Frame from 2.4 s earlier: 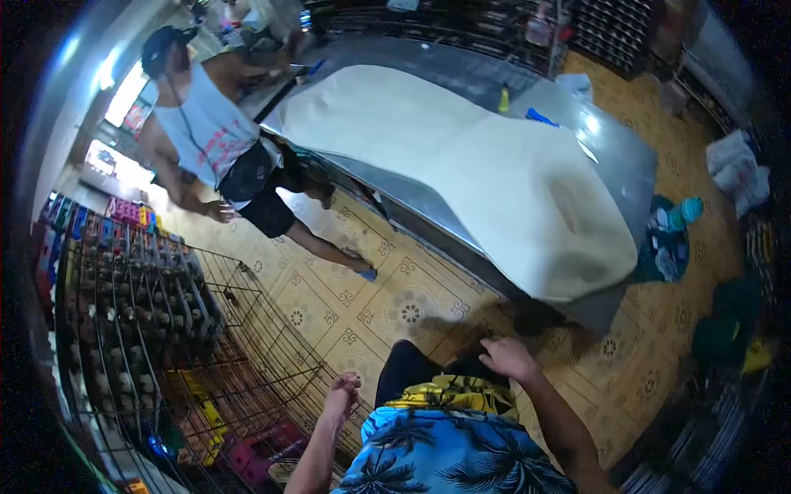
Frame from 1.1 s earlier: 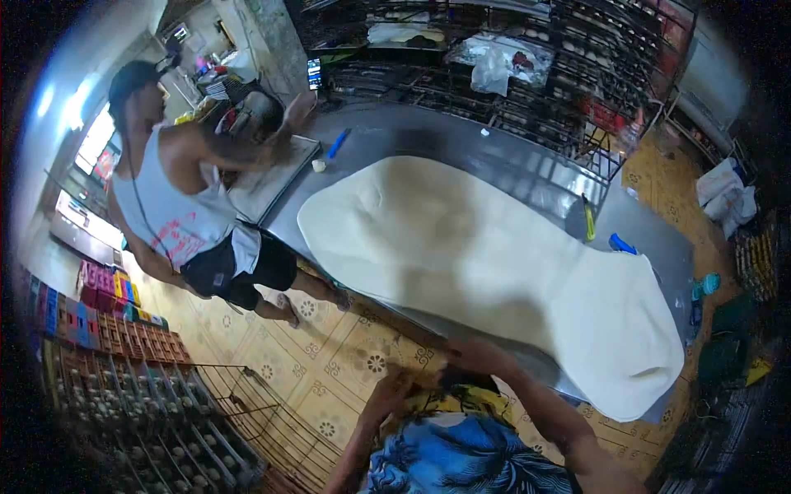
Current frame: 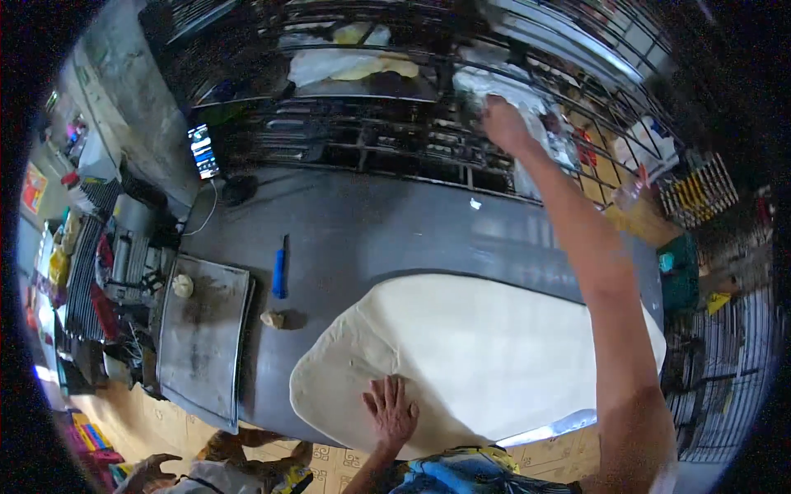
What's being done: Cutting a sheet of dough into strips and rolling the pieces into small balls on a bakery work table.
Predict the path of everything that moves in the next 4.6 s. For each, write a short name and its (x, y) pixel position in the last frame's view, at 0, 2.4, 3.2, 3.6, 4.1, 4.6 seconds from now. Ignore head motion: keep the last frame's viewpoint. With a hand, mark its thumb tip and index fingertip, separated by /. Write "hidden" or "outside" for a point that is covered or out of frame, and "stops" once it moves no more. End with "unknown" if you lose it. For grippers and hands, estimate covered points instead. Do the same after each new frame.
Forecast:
large sheet of dough: (494, 358) (494, 358) (494, 358) (494, 358) (494, 358) (526, 365)
left hand: (416, 404)/(399, 381) (390, 479)/(388, 473) (467, 486)/(465, 480) (483, 460)/(480, 458) (629, 358)/(624, 353) (639, 325)/(639, 316)
right hand: (488, 113)/(489, 106) (459, 363)/(452, 350) (565, 341)/(565, 331) (588, 359)/(585, 356) (609, 396)/(608, 388) (643, 359)/(642, 350)

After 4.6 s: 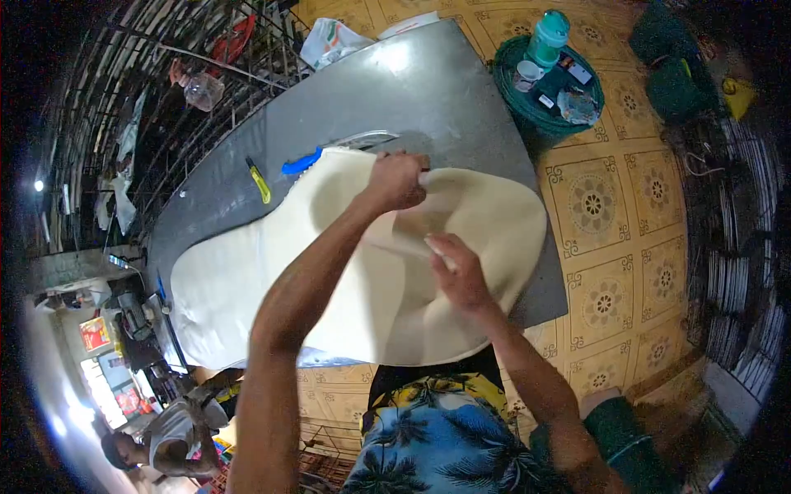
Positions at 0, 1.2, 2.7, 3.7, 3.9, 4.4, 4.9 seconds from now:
large sheet of dough: (365, 266) (363, 241) stops
left hand: (416, 186)/(418, 168) (395, 414)/(395, 408) (314, 403)/(317, 399) (295, 385)/(299, 381) (284, 384)/(288, 379) (292, 392)/(294, 390) (308, 379)/(311, 373)
right hand: (434, 257)/(433, 237) (456, 229)/(455, 209) (206, 343)/(195, 331) (264, 233)/(262, 211) (203, 277)/(198, 256) (227, 348)/(217, 337) (421, 190)/(433, 161)

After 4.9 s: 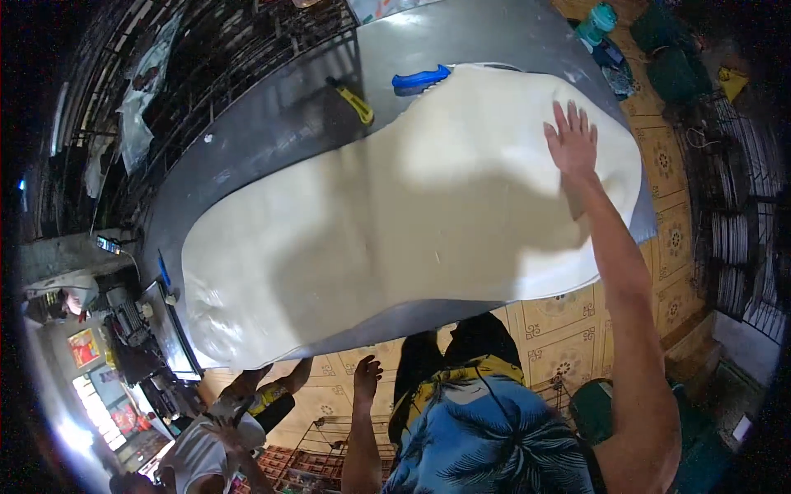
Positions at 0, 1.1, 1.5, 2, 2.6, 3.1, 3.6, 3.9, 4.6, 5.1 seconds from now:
large sheet of dough: (414, 216) (414, 216) (414, 216) (414, 216) (414, 216) (360, 234) (369, 226) (422, 218) (432, 207) (432, 207)
left hand: (374, 363)/(375, 356) (458, 338)/(453, 331) (455, 358)/(452, 351) (424, 366)/(421, 360) (265, 364)/(260, 361) (226, 338)/(221, 338) (233, 372)/(223, 366) (416, 368)/(408, 325) (328, 292)/(298, 275) (308, 295)/(283, 284)
right hand: (538, 125)/(550, 100) (588, 149)/(584, 121) (558, 248)/(580, 218) (411, 332)/(394, 296) (293, 317)/(270, 300) (204, 263)/(198, 260) (212, 270)/(206, 265) (386, 182)/(373, 167) (326, 200)/(316, 169) (378, 331)/(350, 313)

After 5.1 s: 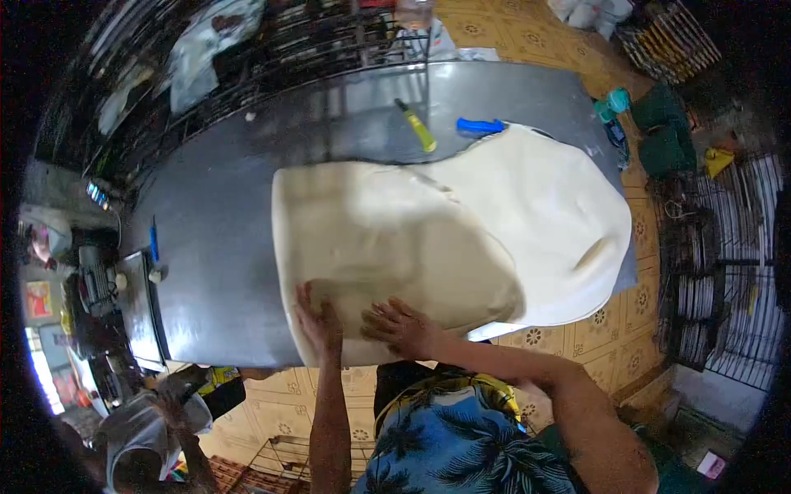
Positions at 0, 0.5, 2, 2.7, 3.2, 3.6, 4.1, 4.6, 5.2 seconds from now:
large blue-handled knife: (491, 126) (501, 126) (488, 242) (488, 321) (477, 285) (465, 383) (443, 186) (443, 393) (422, 191)
left hand: (328, 299)/(302, 283) (473, 143)/(475, 121) (457, 309)/(452, 278) (413, 305)/(403, 276) (415, 301)/(404, 270) (359, 312)/(343, 288) (371, 319)/(354, 290) (359, 306)/(345, 280) (343, 321)/(323, 295)
right hand: (391, 344)/(368, 323) (471, 311)/(466, 281) (492, 247)/(497, 214) (491, 338)/(501, 304) (473, 277)/(471, 241) (468, 379)/(472, 356) (434, 183)/(428, 155) (450, 391)/(445, 363) (410, 185)/(403, 149)

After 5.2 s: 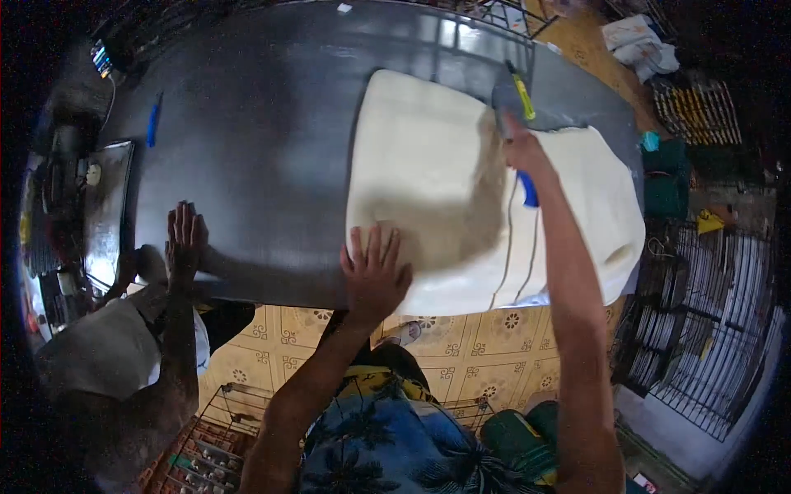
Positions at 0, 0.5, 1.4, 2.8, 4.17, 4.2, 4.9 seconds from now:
large blue-handled knife: (517, 154) (477, 302) (482, 119) (463, 140) (431, 155) (430, 171) (430, 341)
left hand: (407, 264)/(393, 229) (406, 250)/(391, 218) (398, 276)/(392, 241) (394, 279)/(392, 244) (383, 282)/(375, 245) (382, 279)/(374, 242) (400, 222)/(401, 187)
right hand: (503, 145)/(505, 110) (469, 291)/(484, 257) (467, 119)/(476, 91) (442, 134)/(454, 99) (415, 136)/(424, 103) (412, 151)/(422, 118) (418, 356)/(446, 332)

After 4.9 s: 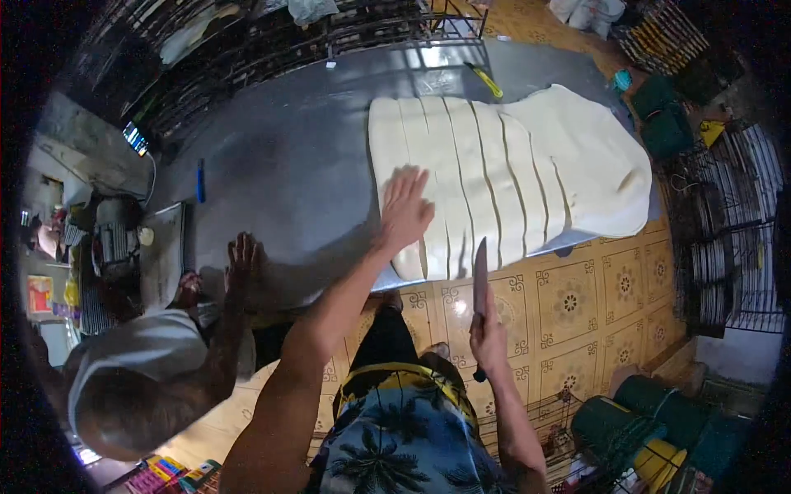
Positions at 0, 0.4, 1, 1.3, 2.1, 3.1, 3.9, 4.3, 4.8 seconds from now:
large blue-handled knife: (481, 303) (472, 264) (490, 256) (485, 270) (382, 134) (418, 167) (440, 319) (527, 179) (521, 172)
cut strip of dough: hidden hidden hidden hidden hidden (357, 181) (357, 181) (364, 197) (335, 188)
left hand: (424, 204)/(415, 176) (365, 204)/(358, 179) (329, 144)/(321, 137) (421, 261)/(422, 239) (393, 292)/(391, 276) (406, 288)/(406, 265) (386, 263)/(382, 244) (358, 134)/(342, 125) (293, 213)/(279, 214)
right hand: (474, 321)/(492, 289) (470, 289)/(488, 255) (484, 284)/(505, 250) (481, 290)/(497, 255) (378, 131)/(378, 111) (417, 165)/(415, 133) (452, 335)/(447, 296) (527, 209)/(529, 179) (368, 236)/(386, 213)

